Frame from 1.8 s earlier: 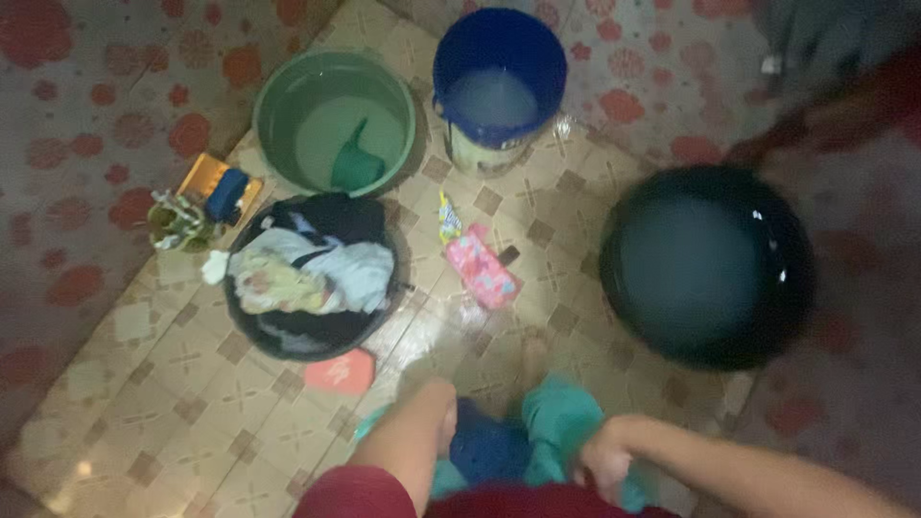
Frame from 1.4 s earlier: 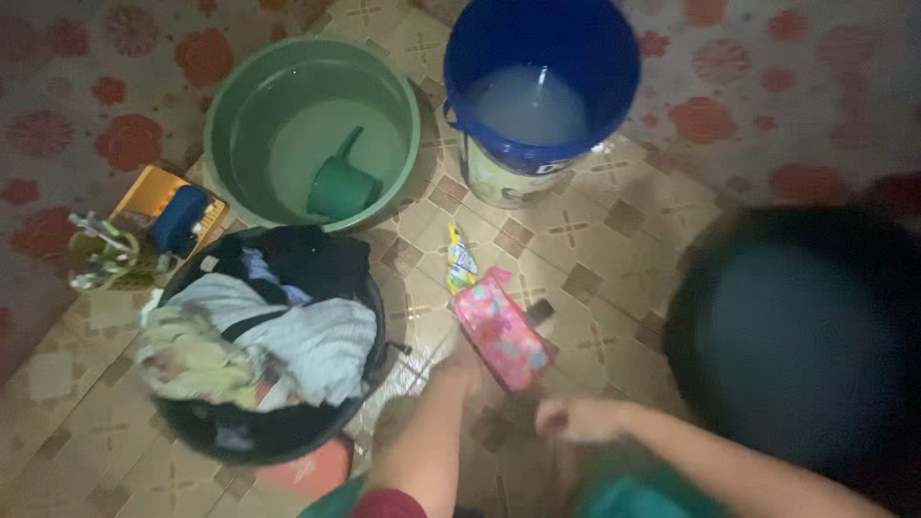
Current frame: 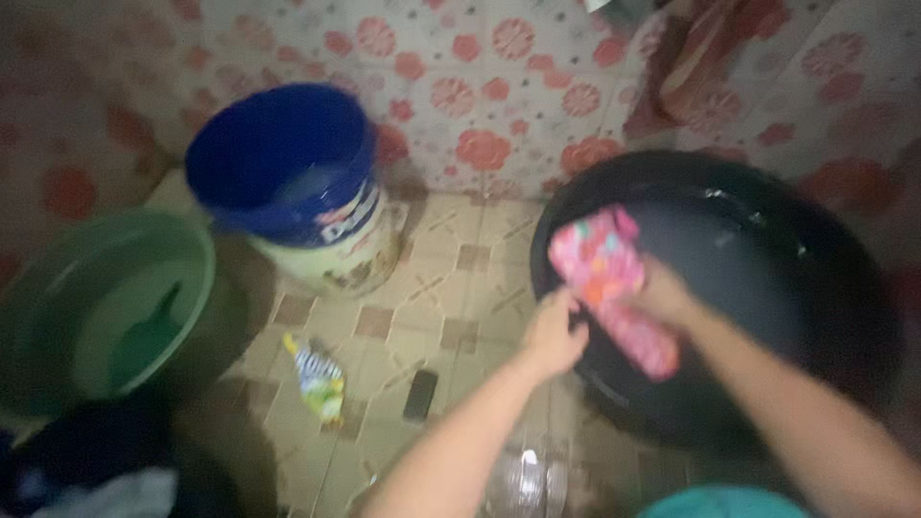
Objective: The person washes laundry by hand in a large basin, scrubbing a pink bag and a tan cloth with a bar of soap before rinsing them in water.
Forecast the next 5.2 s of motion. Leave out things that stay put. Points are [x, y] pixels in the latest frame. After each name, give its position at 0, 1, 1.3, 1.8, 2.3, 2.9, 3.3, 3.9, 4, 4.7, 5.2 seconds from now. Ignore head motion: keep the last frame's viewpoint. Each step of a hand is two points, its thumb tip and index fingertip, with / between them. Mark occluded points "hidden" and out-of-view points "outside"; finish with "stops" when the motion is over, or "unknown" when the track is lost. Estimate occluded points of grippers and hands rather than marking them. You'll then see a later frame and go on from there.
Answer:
pink patterned pouch: [612, 285] [635, 320] [569, 287] [362, 394] [379, 405] stops
yellow soap packet: [318, 378] [318, 378] [318, 378] [318, 378] [325, 383] [385, 417] [373, 431] [391, 434] [388, 439] [377, 453] [363, 414]
small dark scrub brush: [420, 396] [420, 396] [420, 396] [420, 396] [420, 396] [420, 396] [420, 396] [420, 396] [426, 392] [435, 363] [381, 355]
left hand: [584, 326]/[576, 292] [594, 358]/[600, 338] [520, 282]/[519, 282] [307, 385]/[300, 386] [336, 390]/[323, 390] [389, 415]/[382, 398] [385, 428]/[372, 415] [388, 419]/[393, 416] [388, 424]/[397, 424] [366, 422]/[383, 429] [348, 382]/[358, 375]
right hand: [608, 294]/[609, 266] [644, 296]/[635, 291] [574, 260]/[560, 267] [352, 390]/[370, 344] [399, 396]/[391, 391] [364, 386]/[363, 385] [433, 378]/[431, 374] [425, 397]/[417, 384] [426, 399]/[422, 392] [439, 350]/[428, 357] [378, 351]/[378, 370]

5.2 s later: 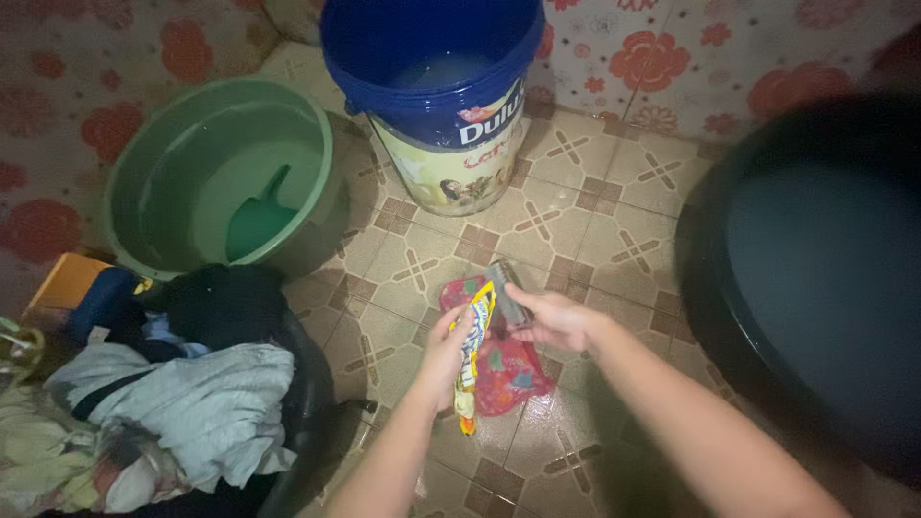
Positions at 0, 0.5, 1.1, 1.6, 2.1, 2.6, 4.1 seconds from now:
pink patterned pouch: [498, 350] [498, 350] [498, 350] [483, 340] stops
yellow soap packet: [472, 350] [463, 326] [419, 368] [410, 361] stops
small dark scrub brush: [508, 292] [498, 322] [525, 327] [489, 341] [440, 339] hidden [423, 380]
black bucket of clothes: [170, 400] [170, 400] [170, 400] [170, 400] [144, 434] outside outside
left hand: [469, 314]/[475, 307] [468, 316]/[464, 311] [459, 357]/[441, 338] [512, 439]/[510, 400] [376, 422]/[373, 376] [190, 383]/[208, 370] [101, 426]/[70, 407]
right hand: [505, 287]/[495, 307] [499, 300]/[481, 318] [544, 318]/[528, 322] [494, 362]/[488, 340] [462, 368]/[437, 333] [294, 368]/[307, 360] outside

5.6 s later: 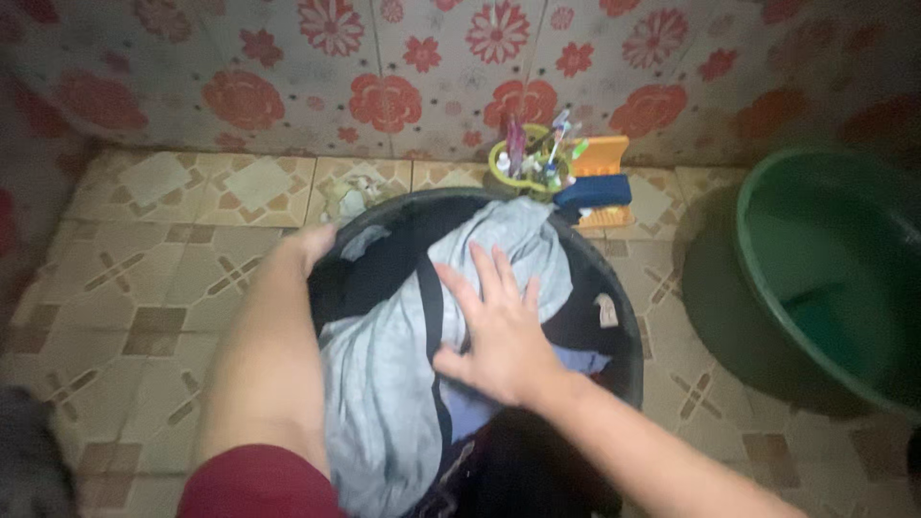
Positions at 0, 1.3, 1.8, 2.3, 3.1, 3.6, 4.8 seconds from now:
black bucket of clothes: [468, 360] [431, 408] [462, 352] [366, 291] stops
yellow patterned cloth: [353, 199] hidden [488, 281] [611, 427] stops
right hand: [442, 360]/[441, 263] [542, 290]/[585, 195] [610, 379]/[617, 340] outside/[804, 511] outside outside outside

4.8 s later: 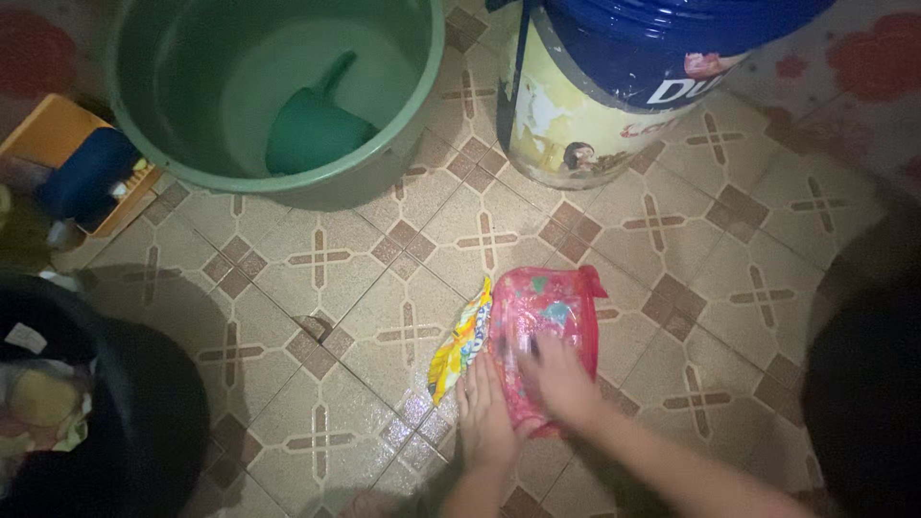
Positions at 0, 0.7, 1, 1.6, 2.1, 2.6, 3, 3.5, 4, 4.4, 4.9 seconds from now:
pink patterned pouch: [545, 345] [541, 350] [536, 346] [549, 356] [549, 356] [546, 350] [539, 359] [537, 354] [533, 350] [530, 345] [531, 330]
yellow soap packet: [460, 342] [460, 342] [460, 342] [496, 336] [523, 358] [460, 358] stops
small dark scrub brush: [520, 350] [555, 277] [546, 376] [559, 340] [542, 357] [556, 359] [544, 351] [535, 273] [517, 310] [547, 283] [542, 345]
left hand: [542, 423]/[483, 356] [538, 417]/[488, 347] [537, 418]/[489, 352] [493, 341]/[485, 323] [519, 344]/[513, 338] [521, 437]/[526, 399] [504, 460]/[516, 415] [512, 460]/[515, 410] [517, 453]/[513, 405] [516, 450]/[518, 400] [512, 437]/[522, 390]
right hand: [527, 370]/[509, 331] [565, 308]/[548, 281] [568, 387]/[537, 358] [565, 342]/[557, 315] [559, 343]/[534, 330] [567, 369]/[539, 344] [556, 358]/[523, 342] [536, 323]/[514, 286] [524, 335]/[498, 310] [541, 301]/[548, 292] [536, 347]/[540, 306]

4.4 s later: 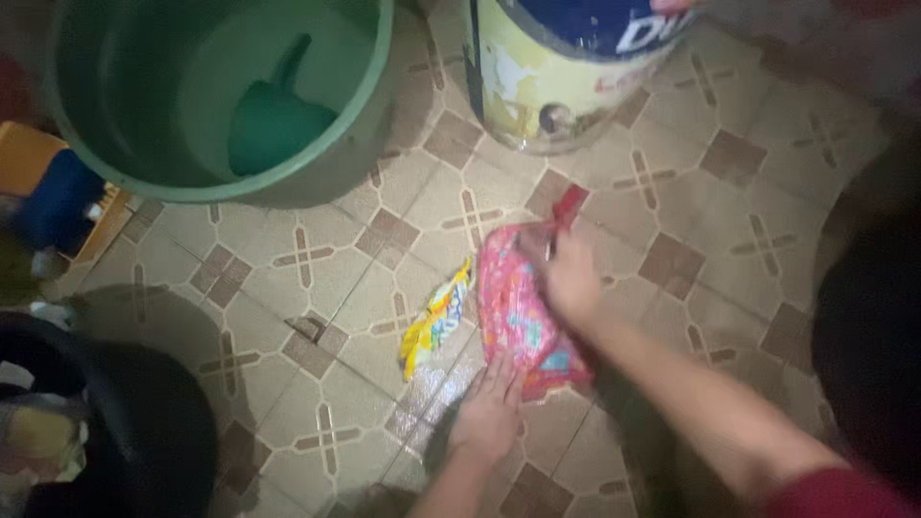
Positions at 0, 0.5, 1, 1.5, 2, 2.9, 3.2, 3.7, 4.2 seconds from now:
pink patterned pouch: [525, 309] [524, 295] [523, 287] [555, 293] [552, 308] [583, 289] [620, 266] [574, 296] [568, 295]
small dark scrub brush: [535, 245] [533, 307] [534, 314] [617, 260] [572, 275] [632, 215] [688, 195] [568, 334] [614, 264]
left hand: [519, 413]/[517, 365] [514, 401]/[521, 355] [557, 395]/[546, 350] [496, 365]/[496, 343] [536, 383]/[536, 336] [523, 307]/[499, 281] [556, 298]/[572, 295] [539, 351]/[490, 311] [542, 361]/[497, 307]
right hand: [531, 264]/[538, 254] [528, 309]/[530, 268] [538, 311]/[527, 289] [608, 277]/[608, 282] [577, 274]/[573, 260] [639, 214]/[641, 197] [697, 198]/[703, 176] [584, 341]/[566, 317] [585, 290]/[599, 270]

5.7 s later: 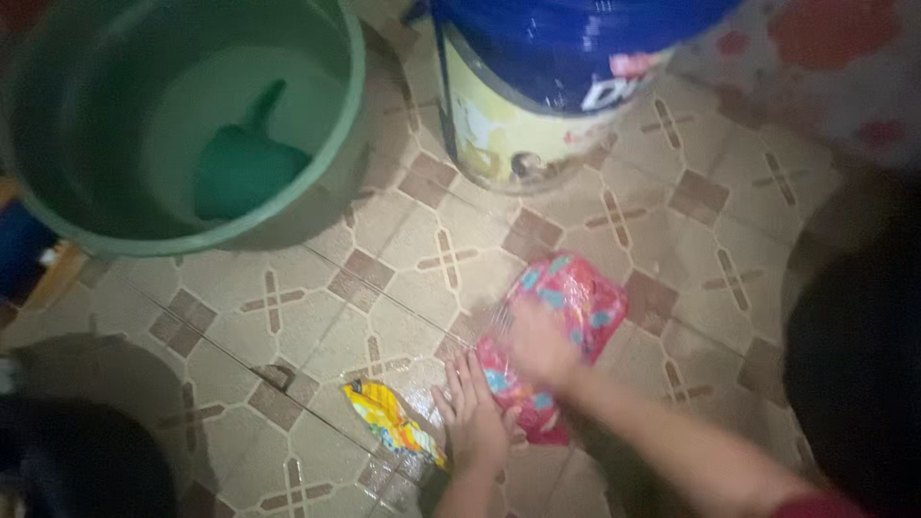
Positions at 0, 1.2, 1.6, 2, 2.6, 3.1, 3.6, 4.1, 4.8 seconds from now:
pink patterned pouch: [550, 338] [558, 333] [564, 335] [551, 330] [604, 412] outside outside outside outside
small dark scrub brush: [514, 319] [583, 354] [588, 357] [653, 324] [729, 375] hidden hidden hidden hidden
left hand: [513, 409]/[466, 354] [514, 396]/[470, 341] [516, 400]/[479, 343] [546, 383]/[546, 359] [571, 407]/[567, 395] outside/[505, 445] outside/[400, 479] outside outside
right hand: [507, 314]/[507, 285] [583, 373]/[558, 350] [594, 356]/[576, 326] [644, 337]/[660, 307] [646, 380]/[633, 370] outside outside outside [875, 509]/[770, 455]

